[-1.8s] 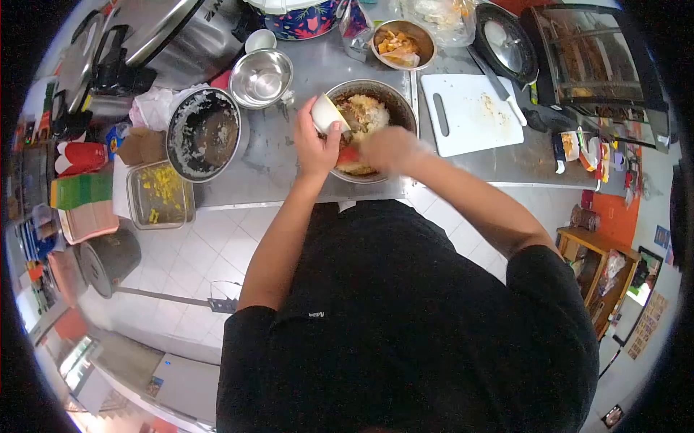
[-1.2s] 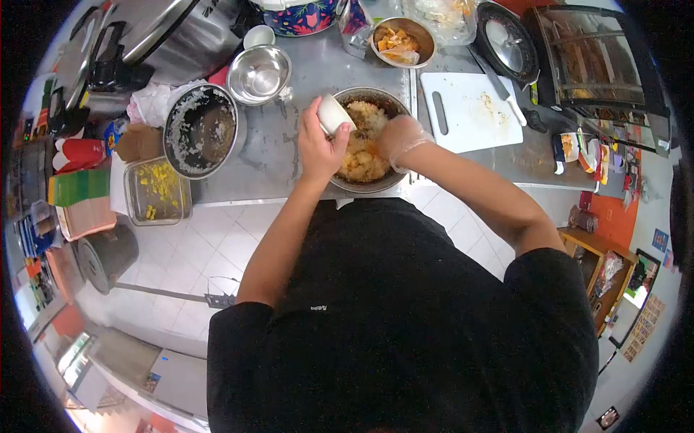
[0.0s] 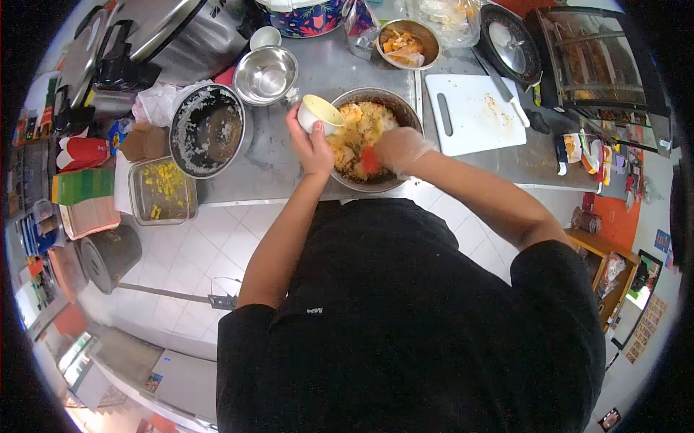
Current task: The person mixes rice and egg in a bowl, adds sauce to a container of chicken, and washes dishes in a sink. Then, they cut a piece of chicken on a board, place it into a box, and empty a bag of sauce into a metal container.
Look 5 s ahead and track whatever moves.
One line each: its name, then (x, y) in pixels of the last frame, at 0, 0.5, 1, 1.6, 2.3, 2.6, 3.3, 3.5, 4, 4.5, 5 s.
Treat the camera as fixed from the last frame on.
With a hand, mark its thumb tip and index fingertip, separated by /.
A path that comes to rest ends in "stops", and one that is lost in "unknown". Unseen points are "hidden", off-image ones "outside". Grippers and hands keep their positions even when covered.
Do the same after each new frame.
small white cup: (320, 114) (322, 115) (325, 114) (334, 132) (353, 130) (340, 121) (347, 133) (361, 138) (364, 136) (354, 132) (355, 134)
red rice paddle: (371, 160) (358, 161) (373, 148) (394, 131) (354, 133) (361, 132) (380, 129) (363, 130) (360, 130) (350, 127) (364, 115)
left hand: (318, 120)/(300, 102) (323, 120)/(305, 103) (325, 121)/(307, 101) (329, 124)/(333, 110) (336, 120)/(353, 110) (330, 124)/(331, 102) (336, 123)/(345, 110) (351, 126)/(356, 114) (351, 118)/(360, 113) (352, 119)/(349, 112) (347, 115)/(351, 111)
right hand: (390, 162)/(396, 159) (374, 163)/(380, 159) (370, 136)/(374, 129) (408, 140)/(406, 138) (383, 159)/(376, 147) (402, 169)/(402, 165) (391, 148)/(386, 136) (384, 154)/(382, 139) (399, 156)/(398, 131) (366, 154)/(363, 146) (375, 142)/(373, 132)

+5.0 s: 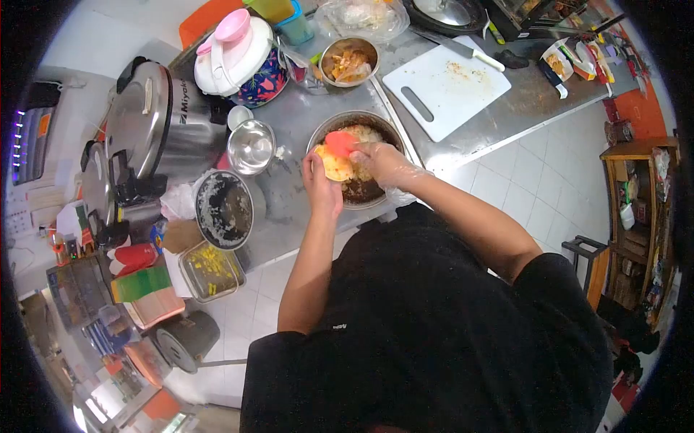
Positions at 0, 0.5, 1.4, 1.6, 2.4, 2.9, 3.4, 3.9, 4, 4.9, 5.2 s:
small white cup: (331, 165) (315, 158) (319, 168) (320, 159) (316, 161) (323, 162) (387, 121) (582, 67) (585, 59) (354, 158) (386, 147)
red rice paddle: (343, 143) (341, 152) (336, 170) (337, 163) (328, 158) (353, 148) (332, 156) stops
molded egg rice portion: (335, 165) (320, 150) (325, 158) (324, 151) (315, 152) (329, 160) (386, 120) (566, 71) (567, 59) (562, 67) (562, 67)
left hand: (314, 154)/(319, 147) (335, 154)/(311, 143) (323, 158)/(312, 152) (324, 151)/(315, 145) (309, 148)/(309, 148) (310, 148)/(310, 145) (369, 111)/(354, 94) (484, 89)/(475, 82) (500, 87)/(492, 80) (406, 126)/(377, 128) (443, 132)/(421, 120)
right hand: (346, 164)/(345, 156) (349, 168)/(354, 162) (353, 184)/(345, 156) (357, 177)/(349, 151) (332, 177)/(331, 171) (360, 168)/(360, 159) (414, 99)/(378, 101) (584, 68)/(570, 61) (576, 55)/(573, 57) (549, 87)/(535, 77) (553, 116)/(542, 103)

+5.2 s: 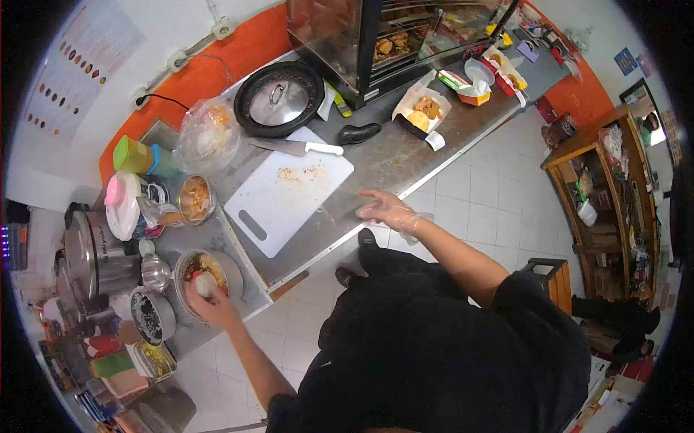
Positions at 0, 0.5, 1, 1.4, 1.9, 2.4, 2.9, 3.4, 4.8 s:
steel bowl of chicken pieces: (196, 199) (196, 199) (195, 199) (355, 223) (524, 401) (547, 424) outside outside outside
left hand: (212, 284)/(191, 281) (257, 288)/(268, 279) (200, 212)/(199, 216) (338, 248)/(332, 243) (505, 397)/(505, 396) (538, 413)/(538, 412) outside outside outside
right hand: (360, 215)/(363, 193) (414, 180)/(410, 181) (470, 228)/(468, 225) (486, 310)/(489, 302) (514, 404)/(510, 405) outside/(547, 432) outside outside outside

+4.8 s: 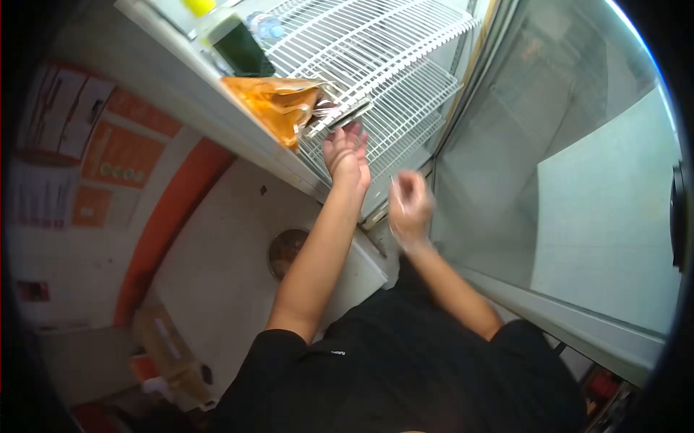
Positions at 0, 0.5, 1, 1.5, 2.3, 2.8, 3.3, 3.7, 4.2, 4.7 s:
rectangular steel sauce container: (338, 110) (340, 104) (370, 112) (369, 224) (287, 310) (281, 312) (282, 312) (282, 309) (285, 307) (284, 312)
rectangular steel lid: (334, 95) (333, 83) (388, 78) (390, 95) stops
small black-handled ladle: hidden hidden (380, 123) (373, 241) (308, 290) (298, 243) (302, 250) (300, 252) (309, 284) (302, 265)
left hand: (338, 126)/(339, 125) (354, 117)/(352, 116) (381, 146)/(382, 134) (380, 272)/(381, 275) (315, 334)/(314, 329) (306, 331)/(300, 324) (308, 331)/(303, 325) (307, 327)/(302, 322) (314, 326)/(314, 324) (310, 329)/(306, 324)
right hand: (397, 183)/(402, 177) (332, 77)/(335, 74) (386, 84)/(382, 80) (396, 240)/(387, 238) (310, 274)/(316, 281) (308, 225)/(311, 233) (311, 246)/(308, 242) (307, 238)/(309, 244) (311, 270)/(318, 280) (316, 257)/(310, 258)

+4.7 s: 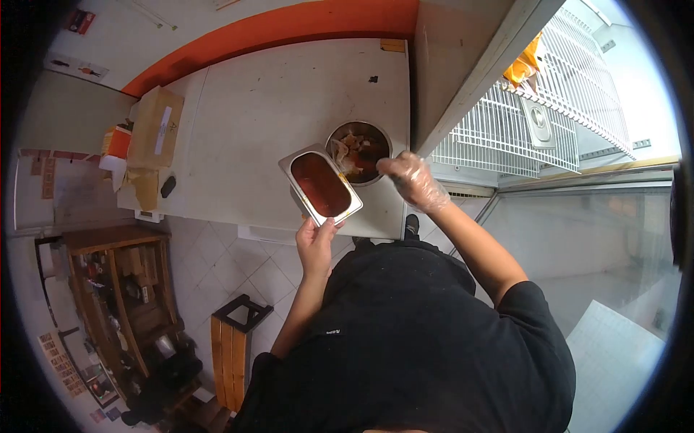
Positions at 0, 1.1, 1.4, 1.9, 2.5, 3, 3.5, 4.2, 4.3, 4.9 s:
steel bowl of chicken pieces: (359, 153) (359, 153) (359, 153) (359, 153) (348, 158) (274, 219) (231, 277) (262, 303) (287, 310) (255, 419)
rectangular steel sauce container: (320, 185) (524, 141) (521, 90) (505, 92) (505, 92) (505, 92) hidden hidden hidden hidden
rectangular steel lid: (538, 122) (547, 118) (554, 100) (524, 78) hidden hidden hidden hidden hidden hidden
small black-handled ladle: (377, 162) (531, 168) (524, 120) (517, 113) hidden hidden hidden hidden hidden hidden
left hand: (331, 219)/(332, 212) (512, 171)/(520, 166) (517, 114)/(520, 108) (511, 124)/(504, 119) (341, 182)/(338, 177) (289, 259)/(283, 245) (268, 305)/(270, 297) (293, 300)/(291, 304) (320, 299)/(318, 303) (271, 424)/(271, 424)
right hand: (395, 167)/(390, 163) (544, 120)/(543, 122) (553, 102)/(553, 98) (524, 83)/(522, 67) (423, 272)/(425, 269) (394, 252)/(381, 243) (344, 63)/(342, 67) (254, 102)/(259, 104) (220, 150)/(234, 161) (201, 401)/(205, 395)

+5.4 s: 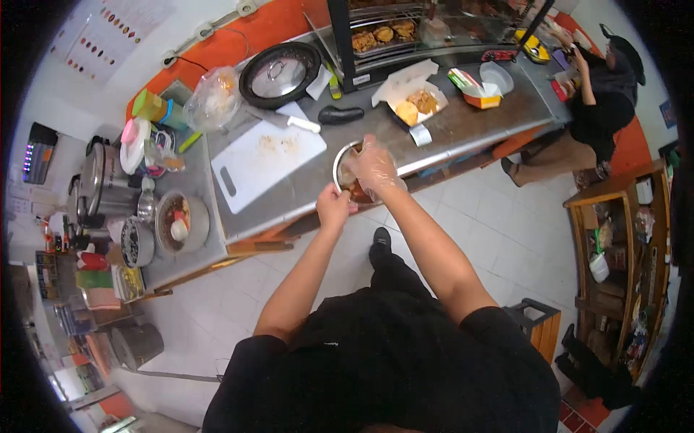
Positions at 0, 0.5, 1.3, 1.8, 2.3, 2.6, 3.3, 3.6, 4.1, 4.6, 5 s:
steel bowl of chicken pieces: (358, 171) (347, 137) stops
left hand: (347, 192)/(343, 196) (337, 140)/(330, 140) (346, 142)/(344, 144) (347, 141)/(347, 139) (351, 146)/(352, 146) (349, 150)/(351, 146) (323, 144)/(320, 141) (333, 138)/(329, 132) (335, 138)/(331, 135) (340, 133)/(338, 127) (342, 128)/(340, 125)
right hand: (353, 161)/(370, 142) (351, 127)/(354, 110) (355, 120)/(338, 130) (354, 113)/(333, 129) (351, 118)/(346, 131) (354, 118)/(350, 140) (366, 96)/(343, 117) (366, 97)/(344, 118) (353, 111)/(345, 119) (361, 87)/(340, 104) (355, 95)/(340, 109)

